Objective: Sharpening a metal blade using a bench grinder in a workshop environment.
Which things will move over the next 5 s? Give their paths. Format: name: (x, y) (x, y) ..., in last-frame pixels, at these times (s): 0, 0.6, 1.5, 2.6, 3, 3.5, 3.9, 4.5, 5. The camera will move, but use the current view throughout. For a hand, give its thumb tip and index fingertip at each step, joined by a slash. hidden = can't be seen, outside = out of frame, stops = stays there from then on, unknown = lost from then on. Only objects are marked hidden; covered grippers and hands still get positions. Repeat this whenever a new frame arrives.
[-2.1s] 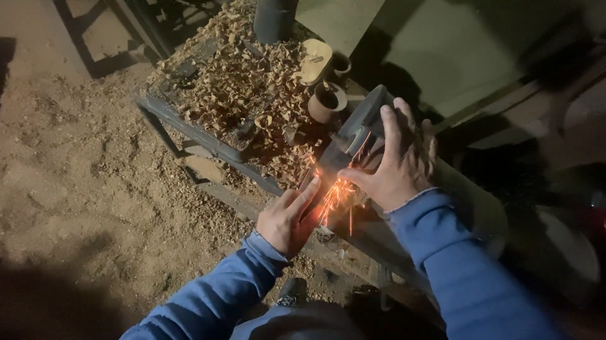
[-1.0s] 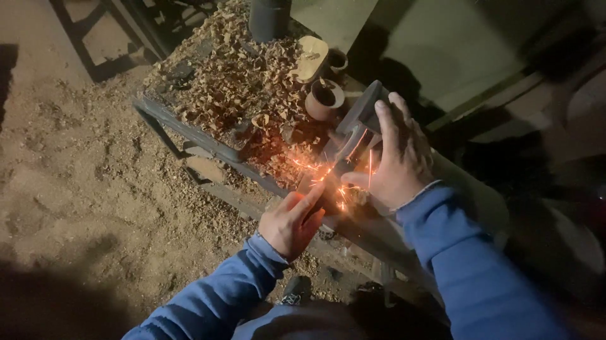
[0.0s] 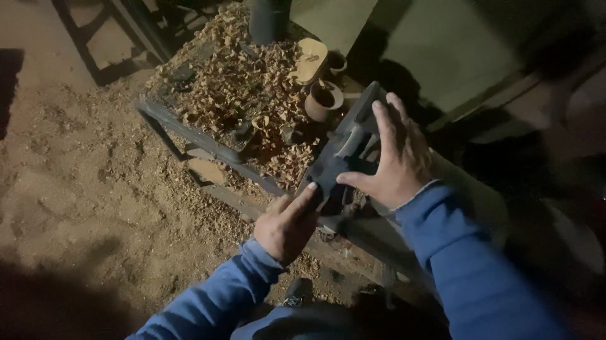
flat dark metal blade: (317, 195) (278, 265) (285, 276) (285, 282) (286, 277) (303, 280) (299, 244) (306, 222) (313, 210)
left hand: (302, 216)/(318, 196) (275, 277)/(295, 281) (280, 290)/(304, 292) (287, 293)/(306, 293) (288, 285)/(307, 287) (300, 296)/(315, 313) (294, 260)/(300, 249) (301, 247)/(298, 210) (309, 242)/(306, 201)
right hand: (336, 180)/(377, 100) (360, 164)/(378, 103) (360, 167)/(377, 104) (363, 170)/(379, 107) (363, 171)/(379, 107) (364, 167)/(379, 105) (353, 178)/(375, 105) (325, 224)/(331, 210) (317, 207)/(330, 200)

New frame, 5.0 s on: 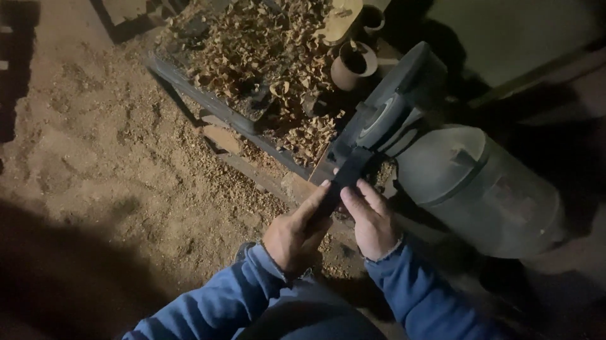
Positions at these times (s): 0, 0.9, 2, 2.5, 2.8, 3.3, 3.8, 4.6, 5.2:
left hand: (328, 227)/(328, 183) (327, 224)/(325, 182) (322, 217)/(320, 175) (320, 216)/(319, 174) (318, 215)/(315, 176) (321, 214)/(334, 169) (326, 216)/(334, 176) (323, 218)/(323, 183) (328, 218)/(329, 179)
right hand: (339, 190)/(353, 182) (344, 192)/(348, 183) (335, 190)/(332, 187) (335, 192)/(339, 179) (335, 188)/(337, 181) (337, 189)/(331, 183) (339, 190)/(333, 194) (341, 190)/(334, 184) (341, 198)/(348, 189)

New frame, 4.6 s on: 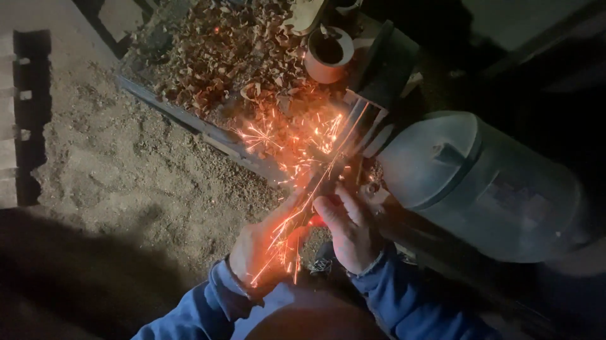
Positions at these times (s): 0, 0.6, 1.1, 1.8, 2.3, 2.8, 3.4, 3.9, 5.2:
flat dark metal blade: (307, 199) (311, 198) (309, 198) (304, 195) (301, 194) (297, 194) (304, 195) (319, 265) (167, 320)
left hand: (301, 231)/(298, 193) (304, 232)/(300, 190) (299, 233)/(301, 191) (301, 229)/(300, 188) (299, 225)/(305, 182) (293, 225)/(290, 184) (304, 229)/(299, 185) (306, 308)/(309, 247) outside/(203, 335)
right hand: (318, 199)/(314, 192) (324, 205)/(337, 191) (319, 201)/(319, 205) (315, 199)/(324, 191) (311, 196)/(314, 184) (312, 195)/(323, 181) (316, 196)/(308, 186) (324, 274)/(323, 236) (144, 328)/(167, 314)

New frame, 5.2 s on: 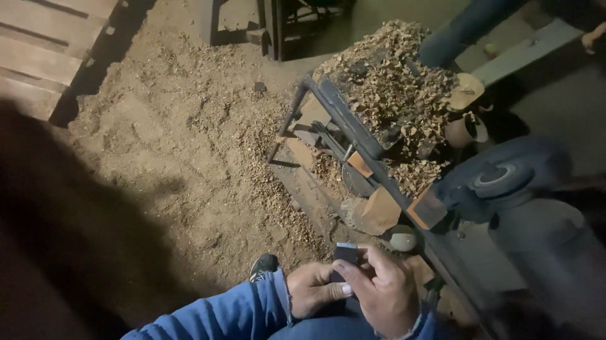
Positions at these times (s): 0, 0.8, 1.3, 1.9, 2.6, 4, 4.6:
flat dark metal blade: (343, 266) (353, 281) (395, 264) (450, 242) (429, 249) (449, 224) (450, 221)
left hand: (351, 290)/(359, 291) (358, 293)/(374, 288) (396, 280)/(392, 272) (455, 255)/(449, 250) (433, 253)/(428, 247) (427, 249)/(438, 220) (435, 249)/(445, 217)
right hand: (339, 263)/(349, 260) (344, 287)/(357, 268) (399, 266)/(398, 253) (448, 246)/(449, 240) (432, 247)/(439, 240) (472, 222)/(450, 209) (471, 219)/(459, 219)

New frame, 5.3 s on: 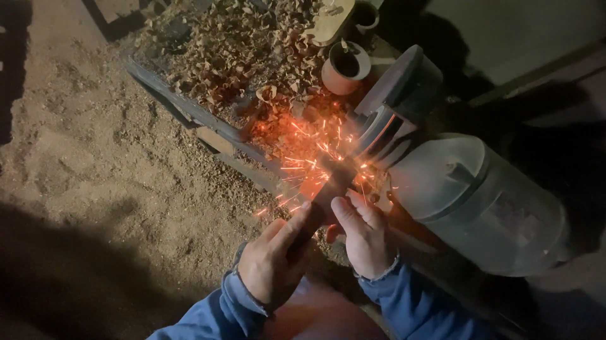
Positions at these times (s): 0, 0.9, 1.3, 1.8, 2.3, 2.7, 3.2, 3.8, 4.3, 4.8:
left hand: (310, 243)/(307, 206) (307, 239)/(301, 201) (307, 239)/(302, 202) (310, 246)/(307, 207) (313, 245)/(309, 207) (310, 244)/(310, 207) (304, 241)/(301, 204) (301, 237)/(299, 198) stops
right hand: (338, 198)/(339, 190) (332, 199)/(345, 187) (335, 199)/(342, 193) (337, 202)/(338, 213) (338, 204)/(347, 195) (338, 204)/(346, 193) (333, 198)/(332, 215) (329, 199)/(335, 190) (330, 195)/(337, 187) (327, 194)/(319, 196)

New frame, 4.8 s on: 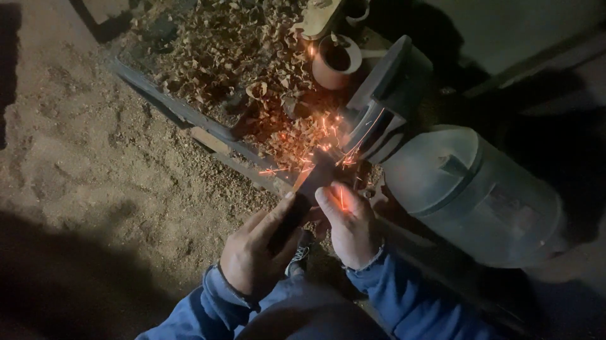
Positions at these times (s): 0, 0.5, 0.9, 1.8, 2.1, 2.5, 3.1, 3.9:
right hand: (321, 191)/(313, 194) (325, 193)/(324, 189) (325, 196)/(326, 205) (330, 200)/(327, 213) (330, 201)/(336, 189) (330, 202)/(338, 190) (328, 200)/(332, 187) (319, 191)/(308, 192)

